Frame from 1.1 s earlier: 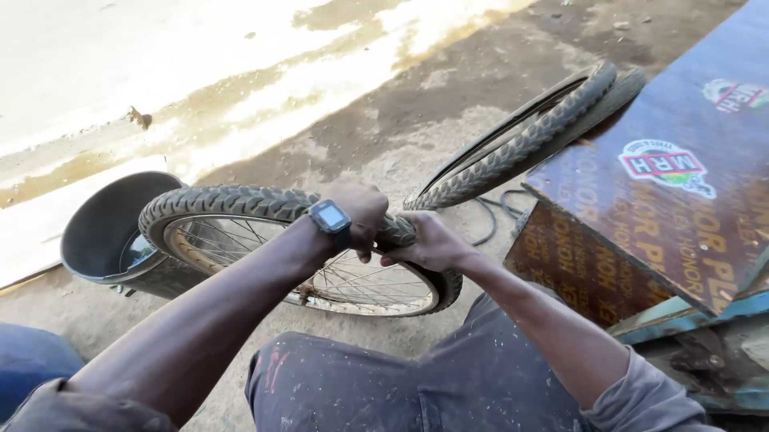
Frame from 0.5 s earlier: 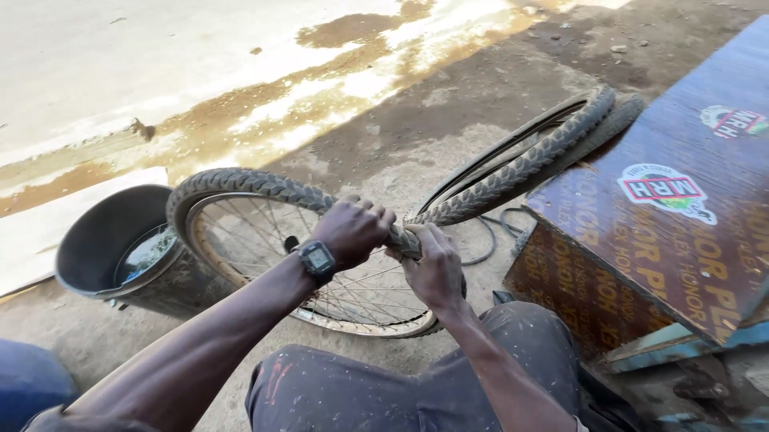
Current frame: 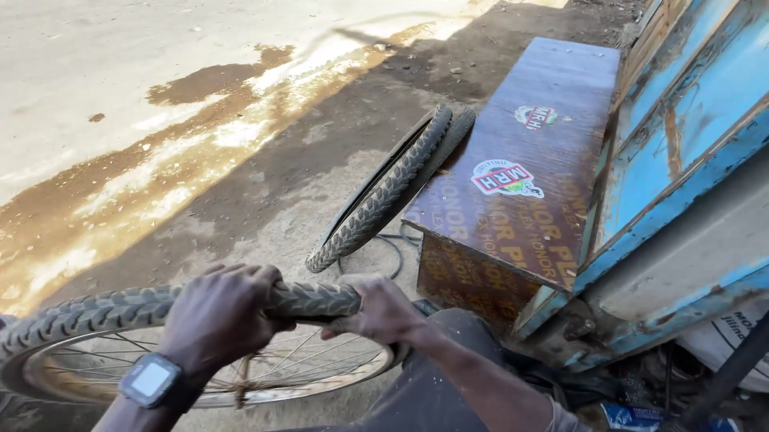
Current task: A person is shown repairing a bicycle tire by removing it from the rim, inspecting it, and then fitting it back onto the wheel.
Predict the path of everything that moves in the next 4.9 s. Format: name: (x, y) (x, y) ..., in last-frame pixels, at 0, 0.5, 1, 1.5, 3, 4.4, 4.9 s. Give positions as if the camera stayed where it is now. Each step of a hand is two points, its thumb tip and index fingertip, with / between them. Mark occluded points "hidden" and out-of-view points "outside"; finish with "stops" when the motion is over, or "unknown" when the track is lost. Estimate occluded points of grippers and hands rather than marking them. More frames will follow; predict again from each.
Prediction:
spoked bicycle wheel with knobby tire: (210, 346) (231, 329) (235, 334) (253, 335) (184, 300) (112, 417) outside
left hand: (281, 312)/(271, 298) (305, 295)/(308, 273) (304, 297)/(292, 276) (287, 304)/(259, 273) (189, 265)/(217, 263) outside/(91, 402) outside/(47, 421)
right hand: (323, 339)/(332, 303) (342, 320)/(355, 295) (353, 306)/(366, 272) (333, 332)/(340, 318) (258, 398)/(265, 367) (254, 420)/(257, 409) (210, 354)/(213, 370)

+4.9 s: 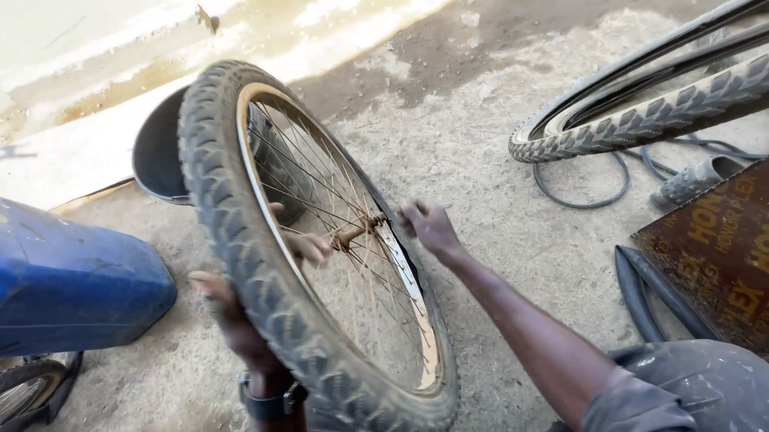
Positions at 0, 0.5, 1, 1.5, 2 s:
spoked bicycle wheel with knobby tire: (318, 246) (416, 272) (379, 212) (405, 256) (455, 259)
left hand: (193, 287)/(281, 210) (546, 379)/(480, 257) (314, 241)/(340, 224) (264, 231)/(327, 216) (417, 344)/(391, 292)
right hand: (403, 203)/(401, 220) (352, 172)/(376, 154) (437, 278)/(417, 218) (435, 263)/(433, 268) (525, 95)/(496, 112)

